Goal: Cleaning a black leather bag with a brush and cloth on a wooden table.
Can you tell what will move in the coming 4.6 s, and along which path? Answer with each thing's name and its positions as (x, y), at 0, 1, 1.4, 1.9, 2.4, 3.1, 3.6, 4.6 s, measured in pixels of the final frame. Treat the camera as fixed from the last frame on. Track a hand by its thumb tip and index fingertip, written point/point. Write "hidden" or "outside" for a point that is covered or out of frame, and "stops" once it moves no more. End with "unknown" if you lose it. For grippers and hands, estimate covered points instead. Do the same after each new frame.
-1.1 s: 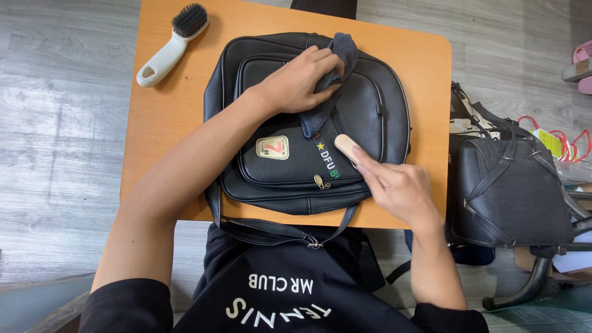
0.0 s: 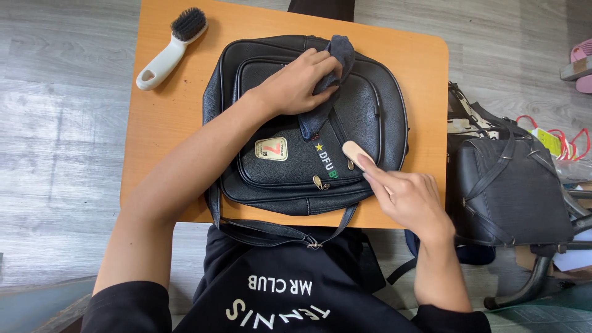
small wooden brush: (359, 157) (390, 121) (364, 149) (329, 175) (350, 154) (391, 140) (366, 148) (321, 149)
dark blue-grey cloth: (328, 80) (339, 81) (322, 83) (322, 85) (321, 83) (311, 154) (291, 77) (291, 77)
left hand: (335, 89)/(334, 79) (324, 96)/(328, 83) (322, 95)/(322, 86) (323, 94)/(323, 86) (322, 96)/(323, 86) (332, 152)/(335, 145) (299, 86)/(297, 77) (297, 87)/(296, 78)
right hand: (371, 179)/(359, 156) (392, 139)/(405, 115) (374, 165)/(370, 143) (343, 193)/(338, 171) (355, 171)/(358, 148) (397, 161)/(403, 143) (372, 166)/(374, 151) (335, 171)/(321, 138)

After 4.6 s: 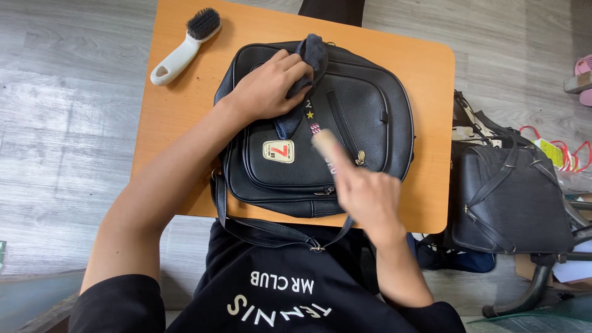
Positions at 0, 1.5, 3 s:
small wooden brush: (329, 149) (311, 109) (368, 71)
dark blue-grey cloth: (303, 79) (273, 60) (299, 129)
left hand: (309, 89)/(308, 79) (280, 51)/(279, 42) (302, 143)/(306, 132)
right hand: (343, 172)/(330, 138) (324, 127)/(313, 108) (376, 97)/(382, 71)

